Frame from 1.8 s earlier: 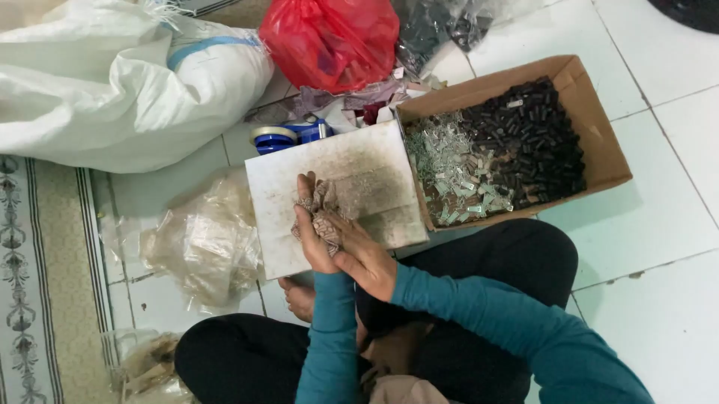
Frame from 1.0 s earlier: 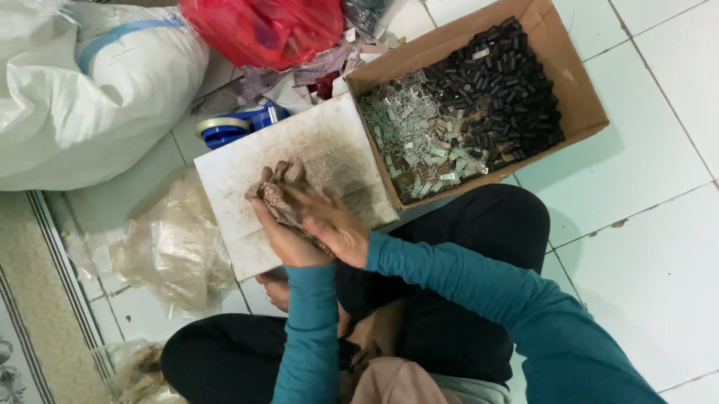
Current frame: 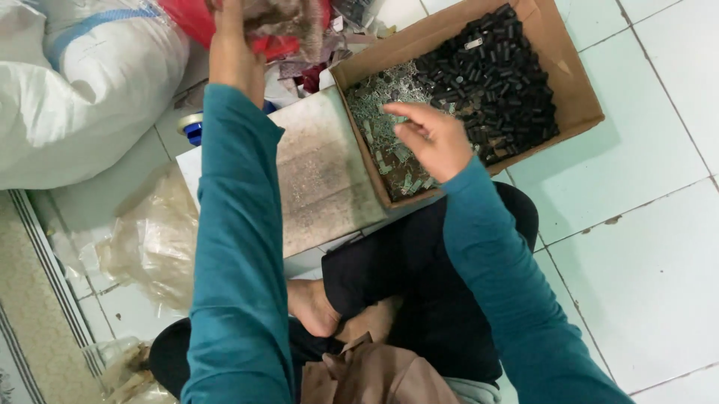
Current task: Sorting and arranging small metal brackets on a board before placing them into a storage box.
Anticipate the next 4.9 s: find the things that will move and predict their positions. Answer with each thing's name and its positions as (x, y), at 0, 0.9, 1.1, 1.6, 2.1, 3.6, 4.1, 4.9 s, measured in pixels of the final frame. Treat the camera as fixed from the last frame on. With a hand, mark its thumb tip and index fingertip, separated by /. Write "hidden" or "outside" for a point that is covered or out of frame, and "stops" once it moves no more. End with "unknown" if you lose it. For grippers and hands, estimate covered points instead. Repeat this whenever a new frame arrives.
brown patterned cloth: (279, 18) (313, 36) stops
left hand: (237, 7)/(243, 1) (401, 165)/(405, 150) (403, 165)/(409, 156) (394, 154)/(409, 140) (394, 153)/(408, 141) (398, 157)/(410, 142) (393, 158)/(404, 140) (350, 141)/(375, 130)
right hand: (397, 129)/(385, 110) (443, 168)/(434, 166) (449, 146)/(431, 150) (481, 162)/(474, 164) (478, 163)/(469, 169) (451, 143)/(438, 124) (446, 136)/(444, 128) (382, 138)/(380, 132)

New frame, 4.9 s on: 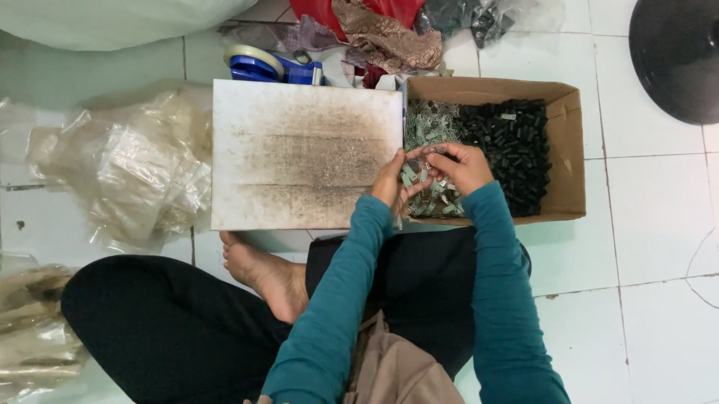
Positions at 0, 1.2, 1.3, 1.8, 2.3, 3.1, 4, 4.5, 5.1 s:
bunch of small metal brackets: (417, 176) (418, 178) (415, 177) (409, 181) (412, 179) (386, 173) (314, 149) stops
left hand: (402, 148)/(423, 149) (403, 154)/(421, 150) (403, 154)/(422, 149) (402, 154)/(415, 150) (399, 151)/(419, 147) (370, 152)/(392, 144) (453, 178)/(447, 173) (445, 181)/(439, 173) (444, 180)/(441, 173)
right hand: (428, 158)/(427, 152) (438, 171)/(432, 154) (443, 171)/(439, 150) (412, 164)/(414, 157) (495, 140)/(505, 134) (424, 161)/(417, 146) (481, 175)/(478, 168) (463, 193)/(467, 191) (452, 199)/(455, 192)

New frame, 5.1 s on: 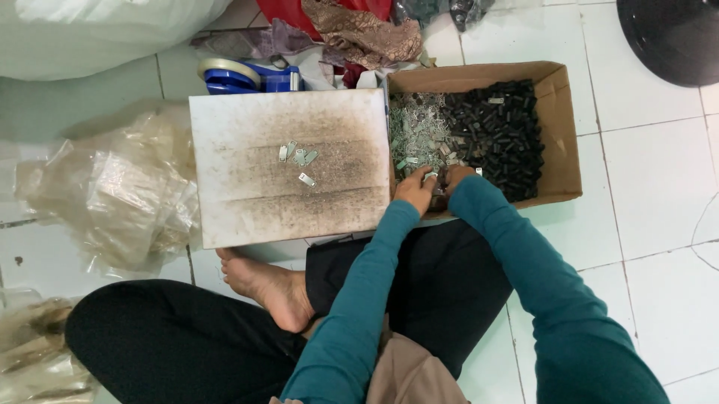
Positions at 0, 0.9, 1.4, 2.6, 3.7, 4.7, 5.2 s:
bunch of small metal brackets: (434, 178) (432, 177) (435, 170) (308, 168) hidden hidden hidden
left hand: (435, 176)/(431, 168) (428, 159)/(427, 163) (421, 160)/(432, 154) (359, 161)/(362, 146) (431, 181)/(432, 175) stops
right hand: (447, 191)/(449, 184) (440, 173)/(437, 162) (452, 171)/(438, 152) (428, 146)/(415, 135) (450, 203)/(453, 187) (448, 201)/(451, 190) (448, 201)/(451, 193)

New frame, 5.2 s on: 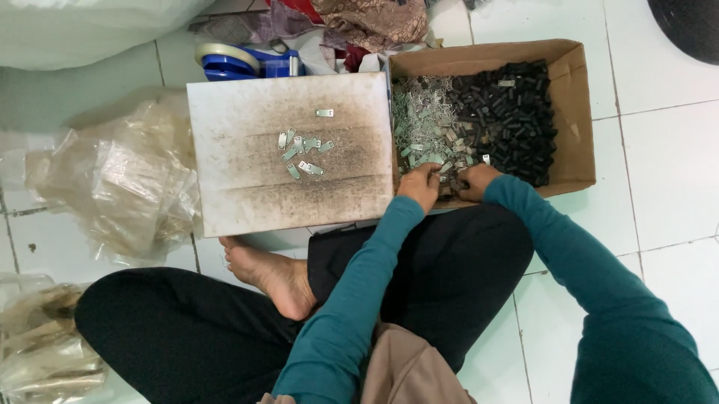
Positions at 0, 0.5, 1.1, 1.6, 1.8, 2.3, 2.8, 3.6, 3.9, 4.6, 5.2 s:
bunch of small metal brackets: hidden hidden (440, 179) (419, 173) (418, 175) (409, 179) (408, 181) (405, 184) (407, 183) (415, 177) (398, 171)
left hand: (436, 172)/(439, 165) (435, 172)/(439, 165) (427, 146)/(433, 161) (406, 151)/(426, 148) (412, 156)/(426, 146) (398, 166)/(422, 146) (384, 151)/(421, 148) (384, 149)/(416, 154) (385, 149)/(417, 150) (385, 149)/(422, 147) (382, 156)/(400, 149)
right hand: (456, 194)/(460, 186) (457, 193)/(465, 189) (439, 175)/(437, 167) (440, 164)/(431, 156) (437, 164)/(428, 152) (434, 163)/(426, 149) (430, 162)/(425, 147) (404, 169)/(404, 162) (408, 167)/(408, 160) (433, 131)/(435, 119) (405, 168)/(403, 146)

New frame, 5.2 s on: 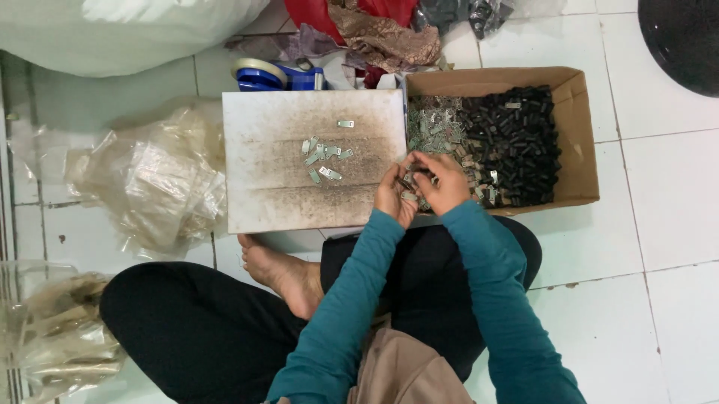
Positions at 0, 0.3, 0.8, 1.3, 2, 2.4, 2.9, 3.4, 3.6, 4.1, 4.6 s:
bunch of small metal brackets: (322, 156) (322, 156) (322, 156) (322, 156) (322, 156) (322, 156) (322, 156) (322, 156) (322, 156) (340, 165) (325, 169)
bunch of small metal brackets: (409, 180) (355, 164) (343, 172) hidden hidden hidden hidden hidden hidden hidden hidden
bunch of small metal brackets: hidden hidden hidden hidden (444, 174) (447, 168) (447, 170) (425, 157) (372, 164) hidden hidden
left hand: (396, 162)/(413, 158) (340, 139)/(347, 124) (436, 175)/(445, 156) (435, 171)/(424, 149) (438, 160)/(428, 148) (444, 166)/(438, 151) (447, 182)/(441, 154) (393, 177)/(398, 158) (318, 162)/(327, 145) (331, 164)/(333, 135) (298, 190)/(299, 164)
right hand: (418, 173)/(417, 152) (363, 166)/(356, 143) (450, 169)/(450, 158) (433, 172)/(439, 158) (451, 176)/(443, 156) (455, 169)/(446, 149) (457, 168)/(445, 149) (433, 161)/(421, 138) (388, 163)/(370, 138) (361, 154)/(339, 132) (364, 175)/(352, 150)

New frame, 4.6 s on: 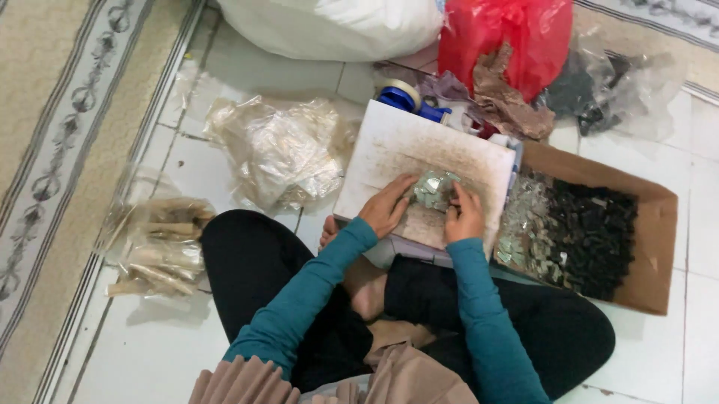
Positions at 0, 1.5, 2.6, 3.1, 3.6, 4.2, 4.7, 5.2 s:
small clear plastic bag: hidden (303, 155) (389, 263) (400, 247) (394, 247) (401, 239) (397, 220) (414, 219)
left hand: (405, 199)/(417, 177) (290, 149)/(275, 131) (355, 258)/(353, 252) (325, 246)/(320, 241) (416, 269)/(404, 243) (383, 230)/(390, 219) (368, 221)/(385, 214) (402, 206)/(415, 191)
right hand: (454, 208)/(455, 183) (310, 133)/(318, 130) (454, 245)/(468, 210) (466, 239)/(485, 209) (402, 272)/(415, 232) (431, 200)/(440, 185) (436, 187)/(440, 184) (468, 192)/(473, 188)

